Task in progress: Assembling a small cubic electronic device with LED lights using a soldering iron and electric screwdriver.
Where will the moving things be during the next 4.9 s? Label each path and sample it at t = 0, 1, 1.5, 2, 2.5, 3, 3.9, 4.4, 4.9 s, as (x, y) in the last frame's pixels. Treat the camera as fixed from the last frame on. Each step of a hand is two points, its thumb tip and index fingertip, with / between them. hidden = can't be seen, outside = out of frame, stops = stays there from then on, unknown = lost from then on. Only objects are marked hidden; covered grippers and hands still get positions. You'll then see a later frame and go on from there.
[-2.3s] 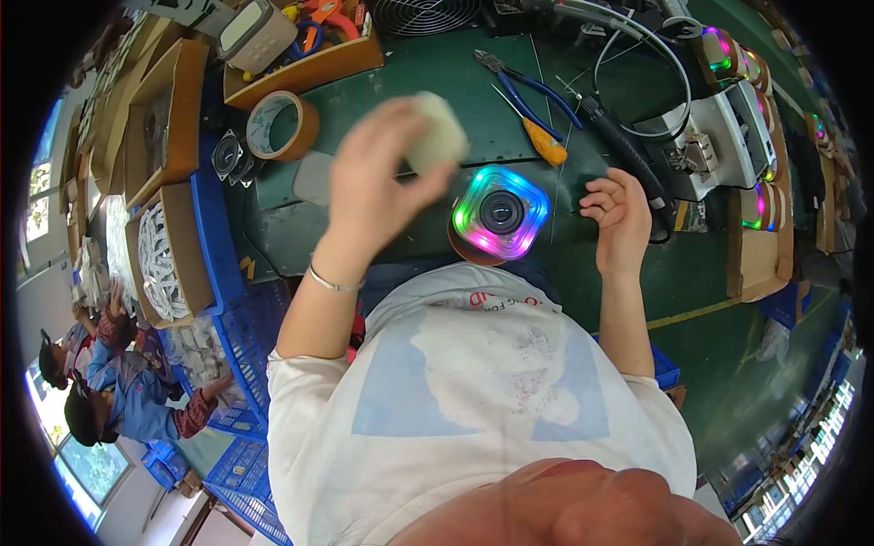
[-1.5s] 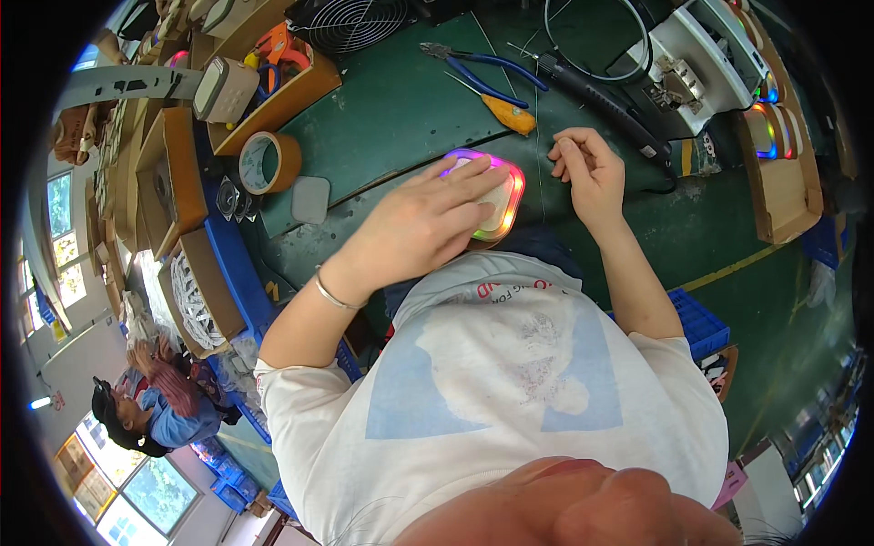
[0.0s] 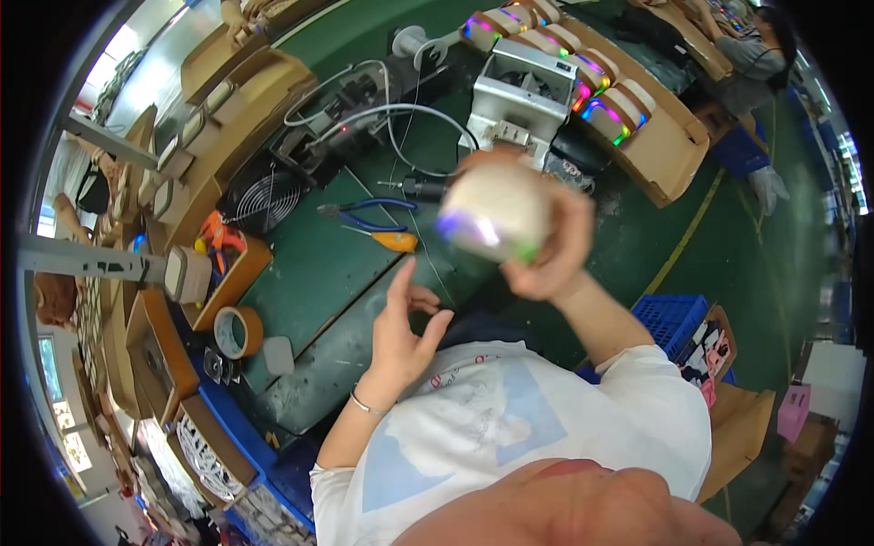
cream cube LED speaker: (496, 209) (549, 37) hidden hidden hidden hidden hidden hidden hidden
cream cube LED speaker: (137, 246) (137, 246) (137, 246) (137, 246) (145, 255) (121, 230) (260, 321) stops
left hand: (440, 314)/(411, 262) (452, 313)/(447, 298) (449, 307)/(434, 270) (366, 293)/(358, 269) (335, 284)/(358, 265) (320, 277)/(341, 260) (244, 326)/(296, 261) (241, 328)/(289, 262) (254, 350)/(268, 260)
right hand: (509, 251)/(554, 181) (559, 34)/(557, 34) outside (201, 161)/(187, 144) (149, 260)/(138, 227) (134, 229)/(129, 208) (280, 338)/(239, 294) (242, 281)/(235, 287) (248, 324)/(236, 295)

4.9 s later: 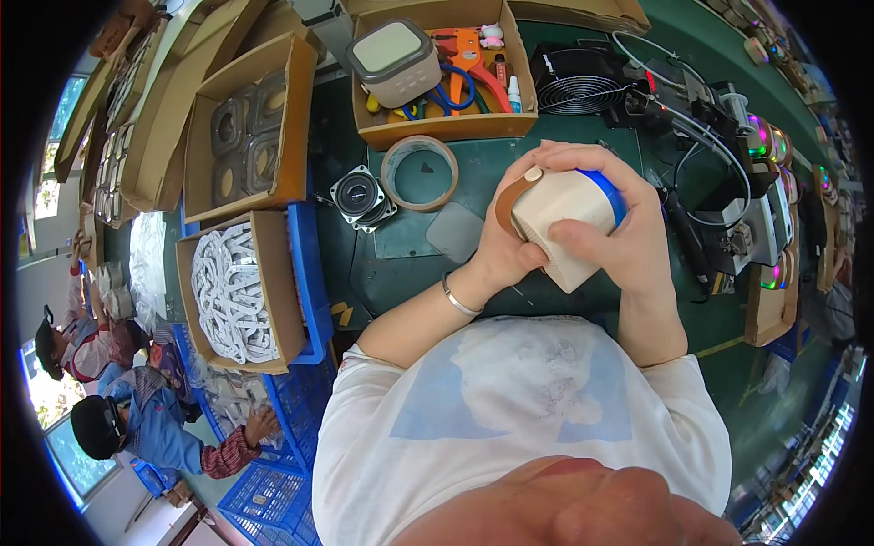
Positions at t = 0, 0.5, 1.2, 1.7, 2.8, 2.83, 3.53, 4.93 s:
cream cube LED speaker: (565, 224) (557, 215) (454, 7) (448, 22) stops
cream cube LED speaker: outside outside outside outside (602, 329) (605, 320) (472, 365) (585, 285)
small yellow-handled screwdriver: (642, 230) (642, 230) (642, 230) (642, 230) (642, 230) (642, 230) (642, 230) (626, 270)
left hand: (549, 257)/(549, 146) (517, 231)/(536, 148) (529, 165)/(581, 170) (511, 159)/(553, 167) (569, 229)/(631, 282) (566, 231)/(625, 275) (461, 423)/(411, 382) (570, 305)/(569, 244)
right hand: (562, 222)/(552, 171) (595, 209)/(556, 141) (486, 28)/outside outside (637, 337)/(606, 245) (639, 324)/(612, 239) (627, 244)/(635, 225) (614, 255)/(618, 248)

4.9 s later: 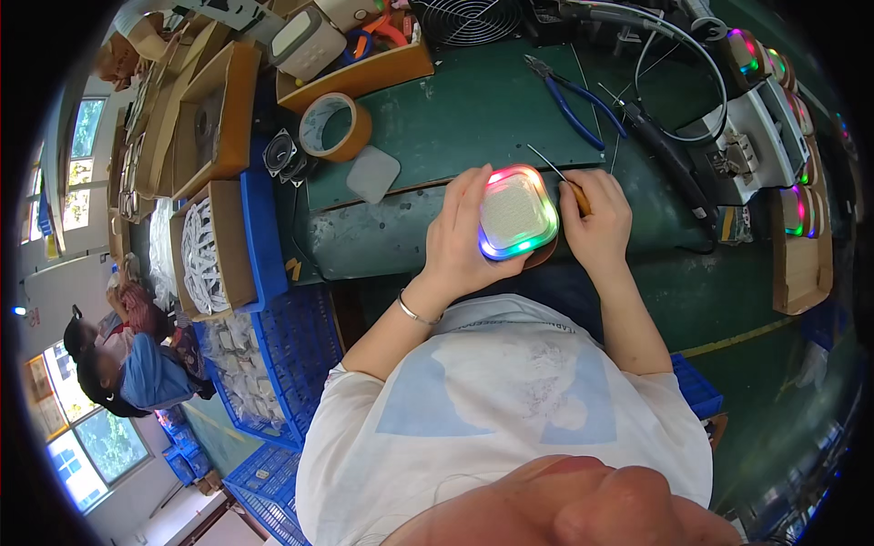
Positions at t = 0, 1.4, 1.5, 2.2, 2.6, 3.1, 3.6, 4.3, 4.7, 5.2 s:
cream cube LED speaker: (516, 214) (315, 367) (304, 371) (512, 214) (511, 212) (509, 213) (500, 210) (514, 232) (520, 221) (377, 256)
cream square speaker grille: (515, 212) hidden hidden (512, 206) (509, 206) (509, 203) (501, 199) (526, 211) (419, 104) (419, 104)
small yellow-handled screwdriver: (579, 198) (579, 193) (580, 195) (585, 261) (585, 267) (565, 274) (565, 266) (554, 182) (543, 133) (543, 133)
clear square plastic cover: hidden hidden hidden hidden hidden hidden hidden hidden (526, 214) (346, 234)
round black speaker driver: hidden hidden hidden hidden hidden hidden hidden hidden (526, 216) (491, 225)
left hand: (521, 250)/(490, 169) (306, 316)/(304, 280) (326, 326)/(333, 281) (532, 238)/(486, 171) (529, 240)/(476, 171) (519, 247)/(476, 171) (506, 236)/(478, 172) (515, 237)/(533, 188) (539, 260)/(533, 188) (290, 242)/(314, 185)
right hand: (570, 186)/(572, 177) (569, 184)/(570, 175) (570, 184)/(571, 175) (602, 257)/(586, 238) (589, 256)/(577, 236) (575, 262)/(561, 244) (574, 246)/(560, 233) (544, 147)/(532, 140) (656, 166)/(647, 144) (723, 204)/(697, 193)

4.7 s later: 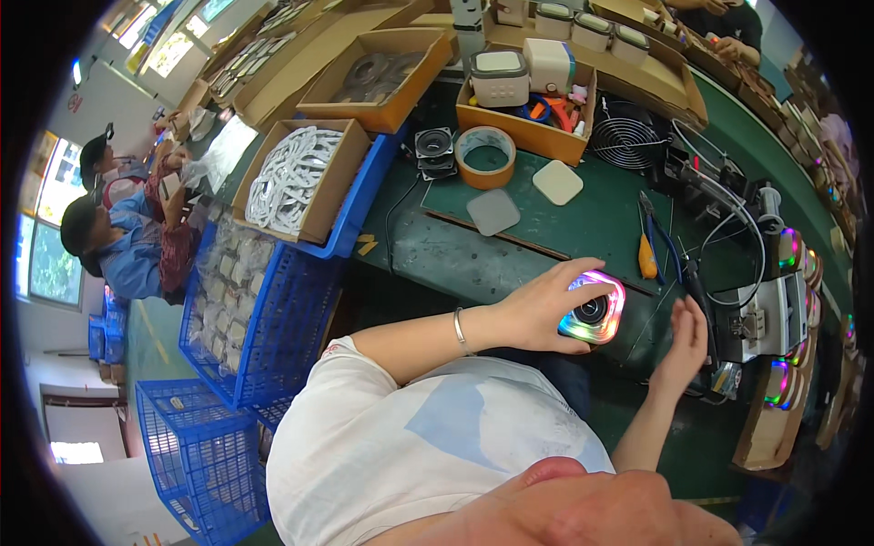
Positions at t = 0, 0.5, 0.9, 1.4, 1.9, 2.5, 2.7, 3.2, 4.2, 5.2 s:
cream cube LED speaker: (591, 308) (508, 271) (551, 306) (599, 310) (605, 308) (605, 308) (607, 307) (616, 309) (597, 305) (597, 305)
black corded electric screwdriver: (699, 303) (699, 303) (747, 358) (713, 353) (734, 286) (714, 257) (711, 247) (720, 253) (669, 244) (648, 315)
clear square plastic cover: (591, 307) (488, 240) (550, 299) (601, 309) (605, 306) (606, 307) (607, 305) (616, 308) (598, 301) (598, 301)
round black speaker driver: (591, 308) (571, 301) (552, 294) (597, 312) (602, 306) (601, 304) (603, 300) (609, 306) (598, 299) (598, 299)
left hand: (585, 346)/(610, 290) (449, 215)/(499, 190) (532, 345)/(563, 263) (591, 344)/(627, 281) (601, 336)/(629, 270) (600, 340)/(624, 268) (600, 337)/(622, 271) (614, 328)/(621, 283) (580, 303)/(562, 298) (598, 283)/(588, 271)
right hand: (689, 315)/(689, 296) (721, 365)/(706, 350) (770, 412)/(773, 386) (732, 366)/(690, 318) (759, 303)/(712, 246) (769, 298)/(695, 205) (759, 290)/(681, 206) (760, 296)/(688, 219) (727, 293)/(642, 198) (722, 427)/(675, 264)

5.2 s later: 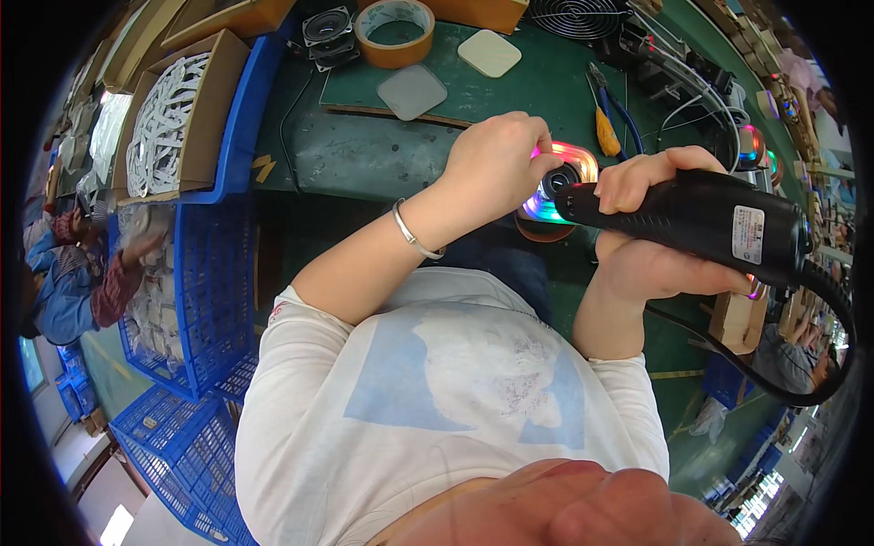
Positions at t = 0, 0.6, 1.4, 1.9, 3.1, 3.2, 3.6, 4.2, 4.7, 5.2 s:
cream cube LED speaker: (556, 188) (556, 188) (556, 188) (556, 188) (518, 192) (524, 191) (549, 214) (661, 190) (639, 183) (581, 196)
black corded electric screwdriver: (690, 218) (696, 209) (665, 201) stops
clear square plastic cover: (557, 183) (557, 183) (557, 183) (557, 183) (584, 129) (584, 130) (596, 129) stops
round black speaker driver: (560, 182) (560, 182) (560, 182) (560, 182) (517, 187) (521, 189) hidden hidden hidden hidden
left hand: (554, 163)/(539, 150) (530, 180)/(520, 167) (591, 182)/(595, 187) (624, 197)/(641, 223) (513, 231)/(531, 155) (519, 232)/(536, 163) (499, 145)/(528, 144) (597, 262)/(594, 116) (624, 235)/(625, 111) (562, 176)/(555, 123)
right hand: (738, 341)/(675, 145) (744, 318)/(653, 147) (686, 233)/(684, 219) (648, 211)/(642, 196) (545, 146)/(583, 105) (550, 139)/(586, 103) (522, 267)/(600, 164) (619, 237)/(687, 165) (659, 226)/(676, 170) (535, 259)/(639, 156)

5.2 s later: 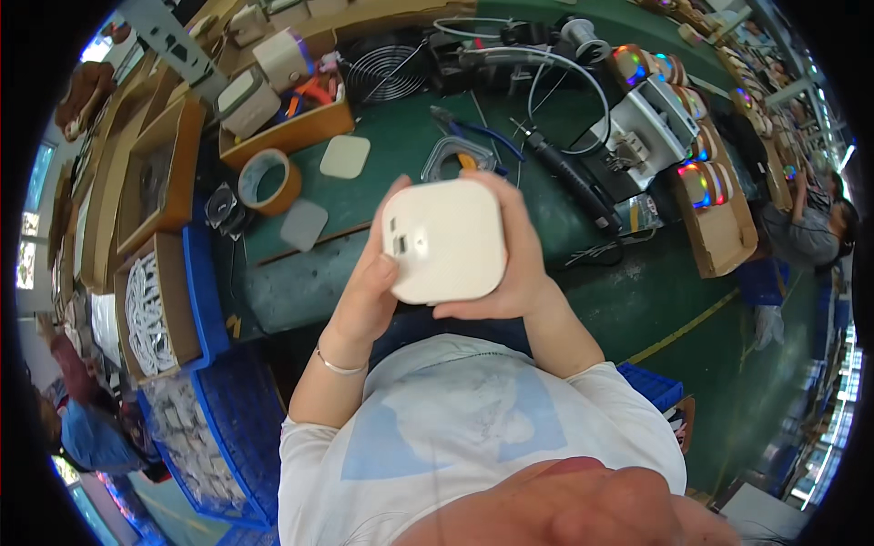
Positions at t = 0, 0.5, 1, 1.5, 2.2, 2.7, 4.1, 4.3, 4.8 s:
cream cube LED speaker: (444, 242) (416, 252) (431, 250) stops
round black speaker driver: hidden hidden (459, 229) (466, 246) (431, 244) stops
left hand: (384, 252)/(408, 188) (340, 248)/(396, 209) (436, 307)/(462, 283) (414, 253)/(412, 221) (409, 247)/(411, 219) (423, 264)/(417, 219) (569, 268)/(592, 262) (584, 268)/(606, 266) (575, 260)/(595, 269)
right hand: (438, 312)/(472, 175) (456, 230)/(410, 227) (463, 247)/(466, 210) (481, 277)/(483, 248) (457, 268)/(441, 244) (480, 226)/(471, 214) (514, 190)/(500, 196) stops

